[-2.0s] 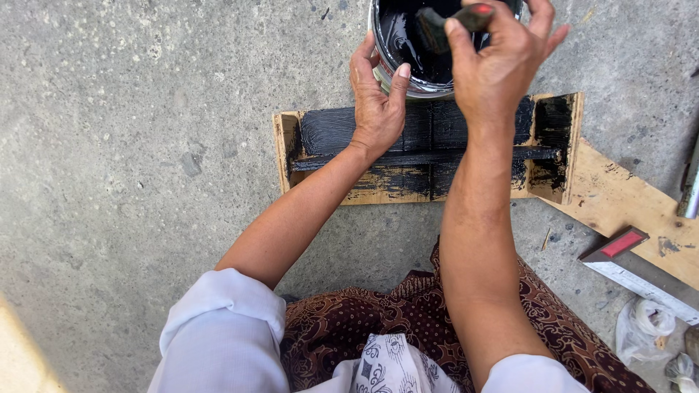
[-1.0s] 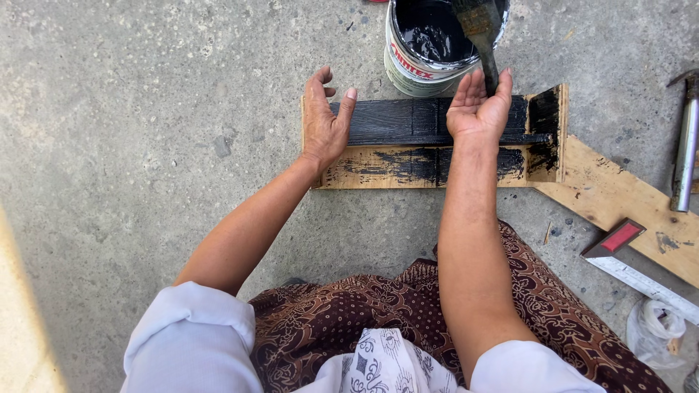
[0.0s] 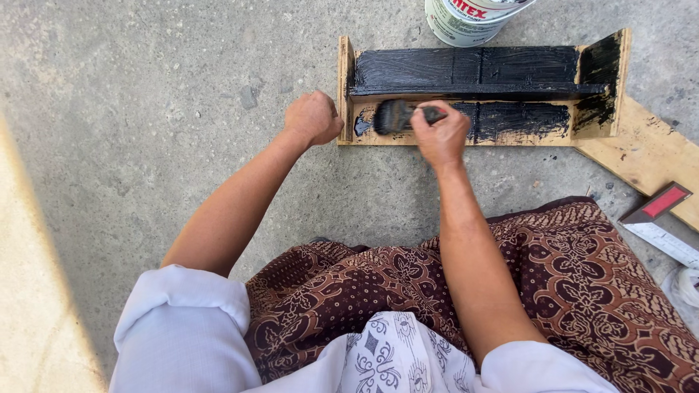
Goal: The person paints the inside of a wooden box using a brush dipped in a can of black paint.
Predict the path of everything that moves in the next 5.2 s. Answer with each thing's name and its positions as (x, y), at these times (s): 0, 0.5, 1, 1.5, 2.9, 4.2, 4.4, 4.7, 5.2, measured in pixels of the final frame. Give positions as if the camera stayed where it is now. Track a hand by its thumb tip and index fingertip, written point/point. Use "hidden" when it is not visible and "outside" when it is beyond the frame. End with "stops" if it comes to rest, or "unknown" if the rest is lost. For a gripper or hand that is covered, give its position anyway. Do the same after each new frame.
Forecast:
paintbrush: (407, 116) (382, 125) (362, 131) (364, 138) (390, 145) (470, 140) (418, 139) (412, 137) (486, 126)
left hand: (333, 119)/(330, 121) (331, 120)/(330, 124) (329, 119)/(328, 126) (324, 121)/(325, 125) (324, 119)/(318, 125) (373, 161)/(359, 152) (367, 165)/(350, 159) (362, 190)/(358, 175) (369, 185)/(356, 173)
right hand: (422, 111)/(420, 113) (377, 142)/(375, 132) (358, 153)/(361, 146) (376, 158)/(371, 151) (374, 174)/(372, 169) (455, 147)/(461, 144) (409, 152)/(412, 144) (402, 156)/(405, 144) (489, 139)/(492, 138)

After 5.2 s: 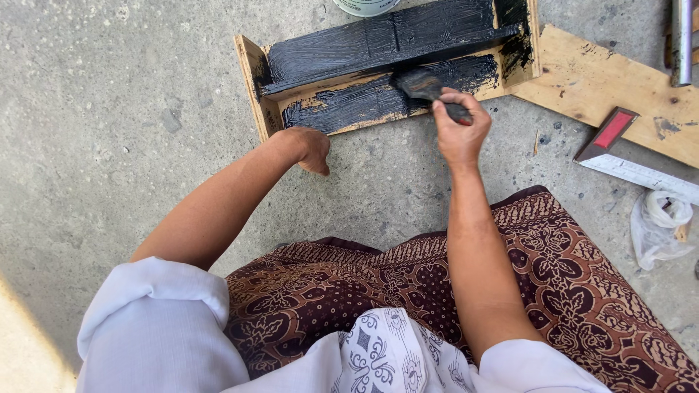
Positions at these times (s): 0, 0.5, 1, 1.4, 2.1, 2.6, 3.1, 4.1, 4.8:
paintbrush: (430, 91) (388, 99) (363, 97) (321, 112) (330, 108) (328, 92) (349, 104) (313, 109) (389, 94)
left hand: (329, 177)/(314, 167) (323, 191)/(310, 177) (321, 202)/(310, 184) (319, 205)/(315, 185) (317, 201)/(311, 184) (320, 204)/(314, 185) (318, 197)/(312, 178) (331, 207)/(327, 189) (332, 197)/(322, 176)
right hand: (436, 104)/(439, 101) (377, 112)/(383, 107) (362, 106)/(365, 100) (324, 126)/(327, 120) (344, 117)/(341, 107) (335, 95)/(333, 85) (358, 113)/(358, 102) (319, 120)/(320, 102) (400, 105)/(403, 91)

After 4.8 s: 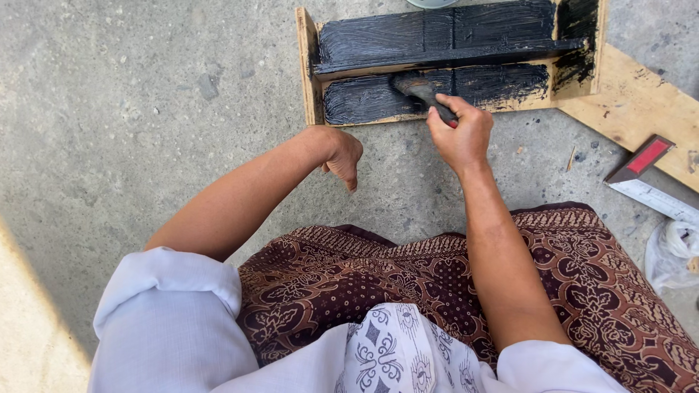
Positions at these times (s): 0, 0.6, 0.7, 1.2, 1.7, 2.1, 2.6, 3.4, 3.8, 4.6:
paintbrush: (425, 95) (392, 102) (364, 107) (463, 79) (379, 102) (355, 86) (431, 92) (497, 78) (391, 85) (534, 80)
left hand: (353, 192)/(343, 169) (344, 194)/(335, 169) (343, 194)/(334, 169) (345, 194)/(333, 171) (325, 146)/(314, 151) (313, 95)/(305, 98) (315, 99)/(309, 101) (307, 100)/(302, 89) (307, 98)/(305, 87) (302, 98)/(293, 87)
right hand: (434, 108)/(439, 94) (385, 124)/(394, 118) (373, 129)/(378, 117) (490, 93)/(483, 84) (396, 119)/(386, 108) (366, 108)/(365, 101) (428, 108)/(429, 104) (502, 93)/(506, 84) (373, 119)/(376, 110) (540, 94)/(547, 90)

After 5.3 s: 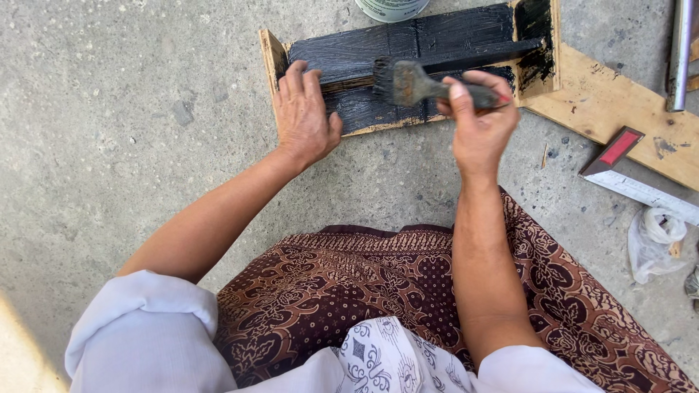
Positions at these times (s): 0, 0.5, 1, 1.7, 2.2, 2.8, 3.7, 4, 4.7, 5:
paintbrush: (431, 87) outside outside outside outside (405, 94) (445, 105) (406, 120) (398, 104) (407, 114)
can of black paint: (391, 9) (391, 9) outside outside (400, 12) stops
left hand: (326, 115)/(313, 71) outside outside outside outside (307, 99)/(305, 97) (298, 150)/(287, 154) (301, 158)/(290, 146) (290, 173)/(288, 147) (290, 174)/(289, 145)
right hand: (457, 87)/(461, 79) outside outside outside outside (445, 103)/(440, 90) (461, 138)/(467, 131) (398, 161)/(407, 148) (421, 131)/(425, 128) (402, 155)/(404, 150)

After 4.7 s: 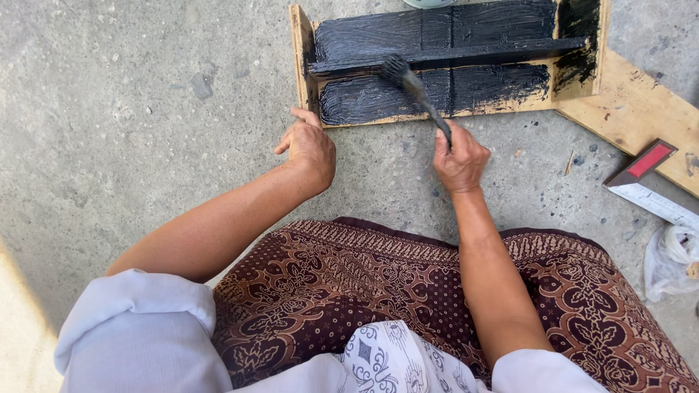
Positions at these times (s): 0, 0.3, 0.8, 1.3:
paintbrush: (419, 96) (428, 107) (350, 106) (357, 101)
left hand: (301, 158)/(302, 131) (302, 159)/(303, 129) (308, 162)/(306, 131) (311, 181)/(305, 145)
right hand: (440, 127)/(445, 124) (418, 150)/(421, 144) (368, 134)/(377, 136) (369, 123)/(371, 131)

